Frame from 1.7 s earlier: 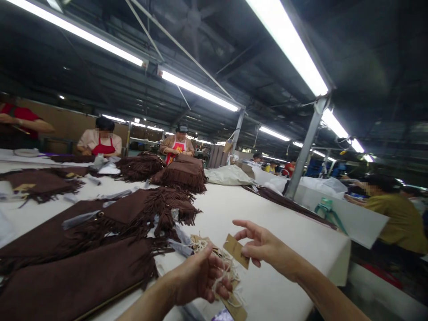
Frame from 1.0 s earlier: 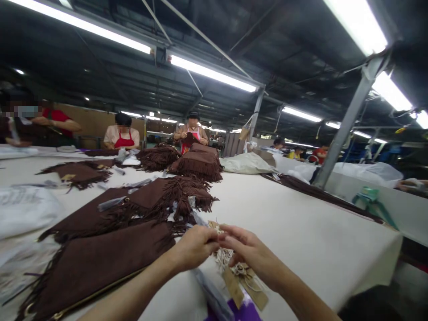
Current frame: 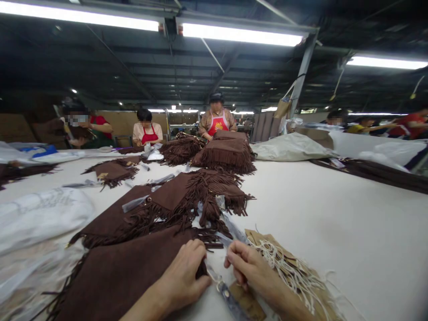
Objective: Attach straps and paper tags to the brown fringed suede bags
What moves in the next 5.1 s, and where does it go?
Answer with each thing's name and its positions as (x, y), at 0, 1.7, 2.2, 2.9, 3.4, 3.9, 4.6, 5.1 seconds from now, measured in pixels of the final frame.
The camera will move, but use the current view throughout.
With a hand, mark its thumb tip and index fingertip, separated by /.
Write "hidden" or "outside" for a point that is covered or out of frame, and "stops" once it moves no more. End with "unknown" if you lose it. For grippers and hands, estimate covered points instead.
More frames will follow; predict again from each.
brown fringed suede bag: (127, 276) (146, 258) (147, 257) (139, 265) (139, 265) (139, 268) (140, 269) (138, 271)
right hand: (225, 251)/(228, 265) (201, 266)/(204, 281) (200, 266)/(205, 283) (200, 271)/(207, 284) (202, 269)/(207, 286) (202, 263)/(205, 281) (205, 263)/(207, 275) (207, 261)/(210, 276)

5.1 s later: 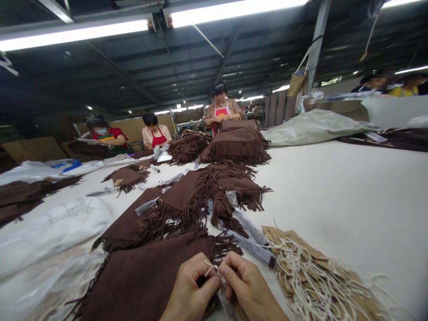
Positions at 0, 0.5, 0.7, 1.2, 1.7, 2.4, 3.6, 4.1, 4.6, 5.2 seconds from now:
brown paper tag with white string: hidden (235, 296) (235, 297) (233, 282) (229, 277) (222, 271) (246, 279) hidden hidden hidden
brown fringed suede bag: (147, 278) (148, 280) (148, 280) (148, 280) (148, 280) (148, 280) (170, 303) (185, 285) (183, 279) (183, 279)
left hand: (221, 275)/(215, 292) (218, 271)/(212, 279) (214, 270)/(209, 276) (210, 268)/(206, 274) (230, 288)/(219, 287) (222, 278)/(216, 279) outside/(145, 312) outside outside outside
right hand: (218, 265)/(223, 281) (245, 315)/(236, 288) (247, 320)/(235, 289) (247, 281)/(241, 283) (229, 274)/(225, 280) (230, 254)/(230, 269) (241, 276)/(226, 263) unknown

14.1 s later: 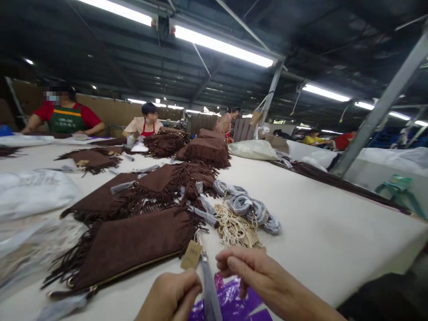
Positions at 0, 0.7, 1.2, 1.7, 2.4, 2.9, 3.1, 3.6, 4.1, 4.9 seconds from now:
brown paper tag with white string: (191, 256) (191, 256) (192, 259) (191, 252) (188, 244) stops
brown fringed suede bag: (137, 248) (137, 248) (144, 241) (145, 239) (136, 242) (143, 234) (141, 239) (142, 233) (138, 235) (136, 235)

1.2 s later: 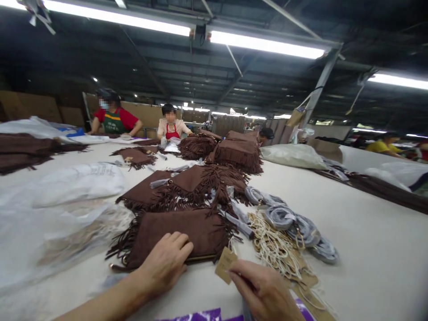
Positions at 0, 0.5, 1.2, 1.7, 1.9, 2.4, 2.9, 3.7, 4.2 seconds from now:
brown paper tag with white string: (227, 265) (224, 256) (221, 247) stops
brown fringed suede bag: (179, 235) (181, 234) (174, 235) (177, 228) (176, 233) (177, 227) (174, 228) stops
left hand: (185, 265)/(191, 257) (187, 225)/(184, 234) (206, 257)/(210, 259) (204, 239)/(210, 239) (205, 253)/(210, 253) (209, 225)/(218, 219) (210, 226)/(220, 217) (212, 230)/(223, 218) (211, 227)/(222, 222)
right hand: (230, 273)/(231, 286) (213, 265)/(209, 273) (207, 233)/(212, 244) (221, 231)/(221, 240) (222, 230)/(222, 238) (224, 229)/(222, 237) (224, 226)/(221, 232) (221, 226)/(218, 232) (221, 227)/(217, 233)

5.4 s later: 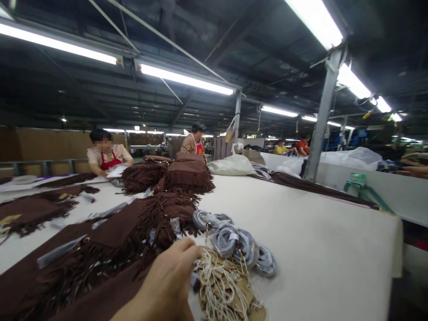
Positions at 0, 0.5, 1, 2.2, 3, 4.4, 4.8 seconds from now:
coiled plastic-wrapped strap with metal clasp: (225, 239) (221, 239) (111, 274) (119, 298) (142, 299) (138, 289) (137, 290)
left hand: (188, 265)/(201, 268) (233, 235)/(231, 238) (118, 258)/(117, 266) (147, 289)/(152, 304) (147, 279)/(149, 293) (149, 304)/outside (146, 307)/outside

